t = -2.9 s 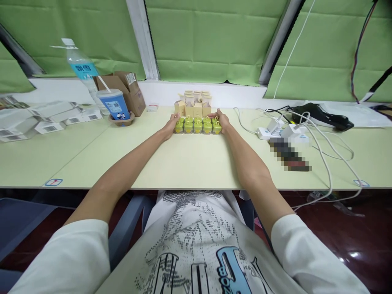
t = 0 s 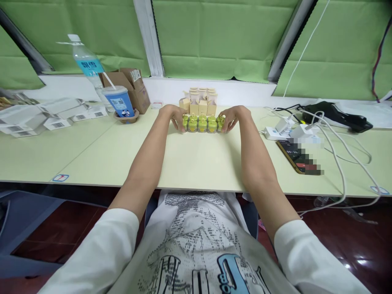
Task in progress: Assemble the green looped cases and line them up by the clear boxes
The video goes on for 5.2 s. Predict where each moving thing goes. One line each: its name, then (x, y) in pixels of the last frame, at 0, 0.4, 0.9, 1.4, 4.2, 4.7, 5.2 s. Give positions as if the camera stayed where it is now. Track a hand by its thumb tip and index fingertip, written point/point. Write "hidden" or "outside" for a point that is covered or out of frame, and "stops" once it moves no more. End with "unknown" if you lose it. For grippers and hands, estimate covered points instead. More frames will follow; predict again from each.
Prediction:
green looped case: (185, 125) (184, 125) (180, 143) stops
green looped case: (186, 118) (184, 119) (179, 135) stops
left hand: (192, 120)/(190, 115) (193, 115)/(187, 114) (188, 120)/(187, 112) (186, 133)/(184, 104) (188, 132)/(184, 111) (186, 133)/(184, 113) (184, 124)/(180, 101)
right hand: (214, 121)/(218, 115) (213, 123)/(217, 117) (219, 108)/(222, 105) (223, 92)/(224, 85) (184, 98)/(183, 96) (188, 108)/(190, 106) (187, 110)/(189, 109)

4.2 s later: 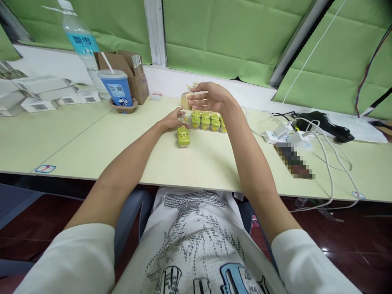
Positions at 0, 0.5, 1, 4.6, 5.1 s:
left hand: (190, 129)/(186, 107) (189, 129)/(187, 109) (188, 121)/(184, 96) (191, 126)/(194, 106) (209, 130)/(210, 96)
right hand: (192, 93)/(191, 91) (193, 104)/(195, 102) (191, 106)/(193, 105) unknown

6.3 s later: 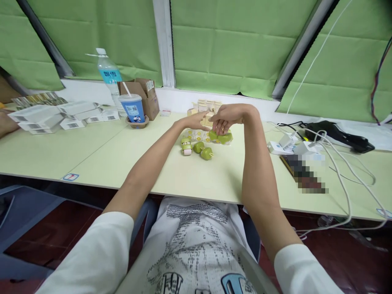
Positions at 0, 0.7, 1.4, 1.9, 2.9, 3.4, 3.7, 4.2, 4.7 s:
green looped case: (206, 154) (206, 154) (206, 154) (206, 154) (196, 149) stops
green looped case: hidden (216, 147) (216, 147) (216, 147) (216, 147) (216, 147) (213, 145) (207, 142) (205, 143)
left hand: (210, 132)/(212, 114) (189, 138)/(187, 139) (191, 142)/(189, 140) (193, 141)/(193, 139) (189, 156)/(193, 141) (196, 142)/(191, 143) (201, 152)/(200, 144) (200, 151)/(200, 146) (197, 147)/(198, 147)
right hand: (205, 124)/(213, 131) (204, 134)/(207, 133) (193, 146)/(197, 143) (202, 139)/(201, 135) (195, 149)/(193, 145) (216, 144)/(215, 139) (211, 148)/(211, 142) (211, 143)/(205, 142) (214, 139)/(205, 138)

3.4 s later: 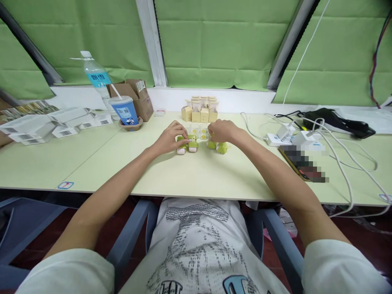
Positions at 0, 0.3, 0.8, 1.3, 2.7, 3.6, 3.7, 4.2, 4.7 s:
green looped case: (212, 144) (208, 142) (203, 140) stops
left hand: (191, 140)/(186, 142) (197, 150)/(196, 142) (196, 150)/(195, 143) (193, 145)/(194, 145) (182, 128)/(183, 128) (189, 127)/(192, 132) (188, 128)/(191, 133) (190, 128)/(192, 133) (186, 126)/(188, 126)
right hand: (212, 141)/(211, 136) (208, 145)/(208, 139) (207, 140)/(201, 139) (209, 135)/(201, 135) (211, 122)/(209, 123) (204, 129)/(199, 133) (204, 130)/(199, 133) (204, 129)/(197, 131) (215, 126)/(215, 127)

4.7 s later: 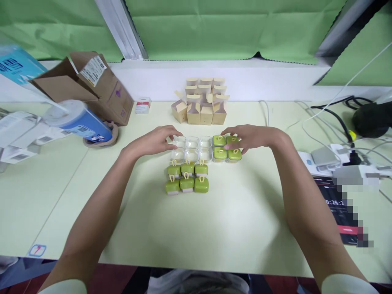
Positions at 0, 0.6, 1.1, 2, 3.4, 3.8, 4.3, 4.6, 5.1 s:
green looped case: (220, 154) (220, 154) (220, 154) (220, 154) (219, 155) (220, 156) (222, 154) (231, 171) (217, 188)
green looped case: (219, 141) (219, 141) (219, 141) hidden (218, 142) (220, 144) (222, 147) (224, 149) (212, 172)
left hand: (179, 146)/(182, 137) (181, 149)/(183, 139) (180, 147)/(182, 144) (188, 159)/(194, 139) (216, 164)/(224, 122) (217, 164)/(225, 119) (216, 164)/(225, 122) (220, 154)/(214, 102) (201, 128)/(200, 87)
right hand: (222, 148)/(221, 136) (222, 161)/(220, 140) (221, 162)/(219, 143) (207, 163)/(199, 137) (219, 141)/(215, 138) (218, 143)/(217, 142) (224, 135)/(220, 137) (231, 146)/(226, 151) (213, 169)/(211, 168)

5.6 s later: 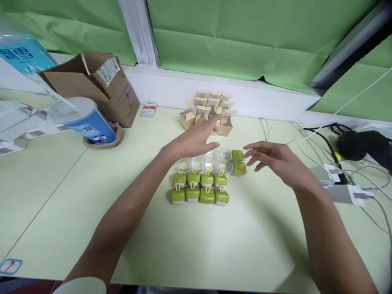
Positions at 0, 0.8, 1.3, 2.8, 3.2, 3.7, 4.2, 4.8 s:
green looped case: (239, 168) (240, 170) (242, 170) (236, 197) stops
left hand: (218, 145)/(225, 116) (235, 176)/(249, 133) (236, 177)/(248, 134) (173, 160)/(169, 151) (181, 159)/(177, 150) (181, 161)/(179, 154) (200, 155)/(204, 153) (202, 158)/(203, 160)
right hand: (244, 155)/(242, 152) (242, 156)/(239, 155) (248, 153)/(242, 154) (260, 171)/(256, 167) (243, 165)/(236, 162) (238, 164)/(236, 160) (228, 154)/(215, 151) (228, 159)/(214, 158)

